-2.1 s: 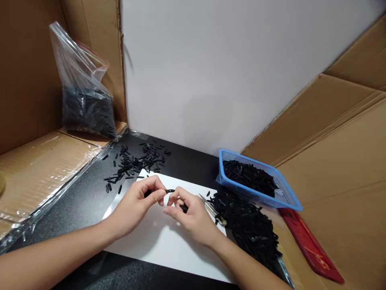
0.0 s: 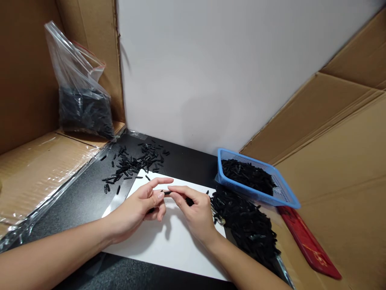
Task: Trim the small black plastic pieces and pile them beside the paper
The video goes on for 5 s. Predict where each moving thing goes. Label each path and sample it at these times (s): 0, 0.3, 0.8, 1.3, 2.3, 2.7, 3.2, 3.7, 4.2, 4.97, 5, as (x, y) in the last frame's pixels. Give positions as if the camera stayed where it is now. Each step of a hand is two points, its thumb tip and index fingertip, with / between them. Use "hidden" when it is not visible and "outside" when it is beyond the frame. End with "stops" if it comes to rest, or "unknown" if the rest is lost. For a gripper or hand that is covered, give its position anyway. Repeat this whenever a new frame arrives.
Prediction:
small black plastic piece: hidden hidden (163, 183) (166, 185) (173, 193) (173, 193) hidden hidden hidden hidden hidden
small black plastic piece: hidden hidden hidden hidden hidden (159, 190) (164, 192) (168, 196) (172, 194) stops
left hand: (167, 191)/(173, 183) (168, 188)/(167, 194) (167, 186)/(167, 189) (167, 187)/(164, 199) (155, 206)/(167, 187) (166, 191)/(167, 191) (171, 194)/(177, 199) (174, 201)/(171, 217) (154, 206)/(166, 187) (168, 192)/(164, 189) (168, 192)/(164, 188)
right hand: (172, 192)/(167, 189) (173, 193)/(167, 192) (174, 193)/(168, 190) (203, 195)/(197, 200) (175, 189)/(168, 188) (176, 189)/(169, 186) (184, 182)/(182, 194) (169, 195)/(164, 195) (175, 188)/(171, 189) stops

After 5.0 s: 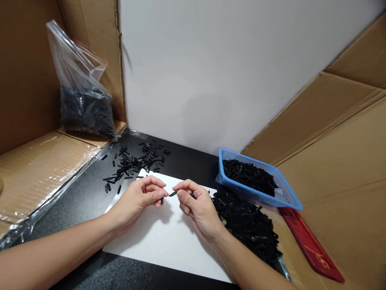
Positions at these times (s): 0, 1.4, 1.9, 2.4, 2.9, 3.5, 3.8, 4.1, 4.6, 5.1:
handful of black plastic pieces: (192, 195) (184, 194) (178, 203) hidden hidden hidden hidden hidden hidden hidden
handful of black plastic pieces: hidden hidden hidden hidden hidden (121, 155) (147, 185) (153, 197) (160, 196) (156, 199)
left hand: (169, 192)/(165, 188) (169, 195)/(163, 190) (169, 202)/(162, 200) (144, 169)/(142, 164) (140, 153)/(132, 157) (129, 146)/(128, 150) (159, 174)/(159, 176) (165, 187)/(169, 187) (171, 182)/(175, 181) (165, 184)/(171, 182)
right hand: (176, 189)/(174, 190) (173, 189)/(177, 198) (165, 195)/(166, 205) (236, 154)/(234, 160) (229, 165)/(224, 160) (173, 209)/(181, 187) (152, 221)/(153, 196) (188, 185)/(179, 184) (169, 192)/(165, 188) (170, 195)/(164, 190)

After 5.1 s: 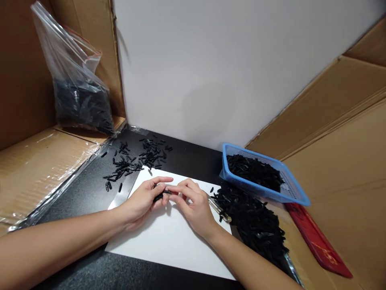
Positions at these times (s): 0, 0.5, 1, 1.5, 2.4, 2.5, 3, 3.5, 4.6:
handful of black plastic pieces: (158, 197) (159, 200) (158, 199) (157, 190) (159, 200) (160, 201) (159, 205) (160, 204) (165, 196)
small black plastic piece: hidden (170, 190) (174, 192) (182, 186) hidden hidden hidden hidden hidden
small black plastic piece: hidden hidden hidden (173, 186) (179, 190) (182, 189) hidden hidden hidden
left hand: (168, 182)/(173, 179) (171, 184)/(176, 183) (170, 185)/(175, 184) (176, 186)/(176, 189) (172, 191)/(179, 189) (172, 189)/(179, 185) (177, 191)/(182, 189) (177, 188)/(172, 192) (172, 207)/(178, 195)
right hand: (173, 194)/(166, 189) (177, 190)/(173, 190) (181, 191)/(178, 194) (187, 184)/(186, 190) (180, 184)/(180, 190) (184, 181)/(181, 186) (189, 176)/(184, 183) (177, 184)/(182, 193) (182, 182)/(178, 185)

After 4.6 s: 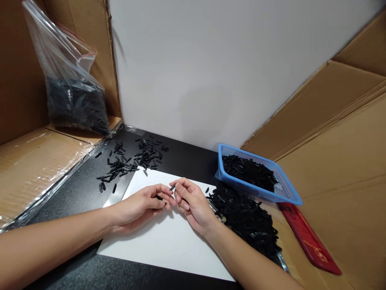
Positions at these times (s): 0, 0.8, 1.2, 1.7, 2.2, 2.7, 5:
handful of black plastic pieces: (159, 197) (155, 199) (150, 189) (149, 186) (149, 186) (150, 187) (142, 219)
left hand: (166, 209)/(172, 196) (168, 183)/(167, 191) (163, 176)/(163, 181) (160, 174)/(160, 179) (161, 174)/(160, 180) (162, 177)/(162, 182) (161, 209)/(166, 204)
right hand: (176, 183)/(172, 186) (162, 193)/(165, 193) (186, 172)/(173, 181) (173, 187)/(171, 183) (182, 182)/(167, 191) (177, 188)/(174, 189) unknown

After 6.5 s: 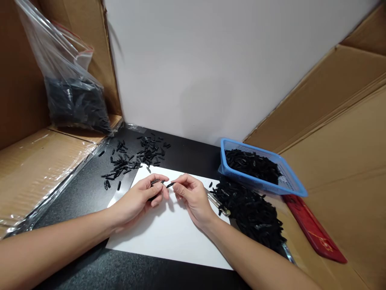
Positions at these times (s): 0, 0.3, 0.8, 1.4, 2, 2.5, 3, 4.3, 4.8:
left hand: (166, 183)/(168, 182) (167, 185)/(165, 188) (167, 185)/(164, 189) (162, 187)/(169, 187) (164, 181)/(163, 185) (163, 182)/(165, 180) (161, 186)/(164, 179) (157, 194)/(164, 179) (165, 187)/(165, 177)
right hand: (172, 184)/(174, 185) (173, 185)/(172, 182) (180, 182)/(179, 185) (171, 184)/(171, 185) (175, 180)/(174, 182) (164, 188)/(166, 186) (170, 185)/(167, 182) (170, 182)/(174, 190) (172, 183)/(170, 182)

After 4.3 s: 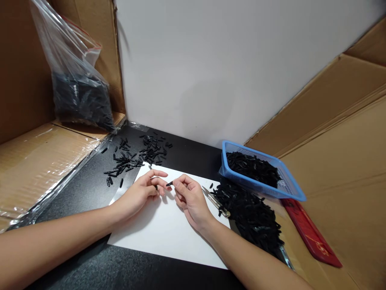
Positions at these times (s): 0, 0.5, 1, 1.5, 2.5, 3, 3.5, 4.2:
small black plastic piece: hidden (161, 183) (168, 184) (170, 186) (169, 187) (171, 186) hidden hidden
left hand: (161, 192)/(167, 177) (168, 185)/(168, 176) (173, 185)/(167, 194) (170, 183)/(169, 194) (171, 189)/(169, 180) (160, 191)/(166, 174) (169, 185)/(165, 177) (159, 170)/(165, 167)
right hand: (174, 180)/(177, 188) (176, 181)/(174, 180) (177, 177)/(173, 185) (172, 182)/(174, 187) (172, 181)/(173, 187) (175, 179)/(177, 188) (181, 175)/(182, 186) (170, 184)/(168, 184)

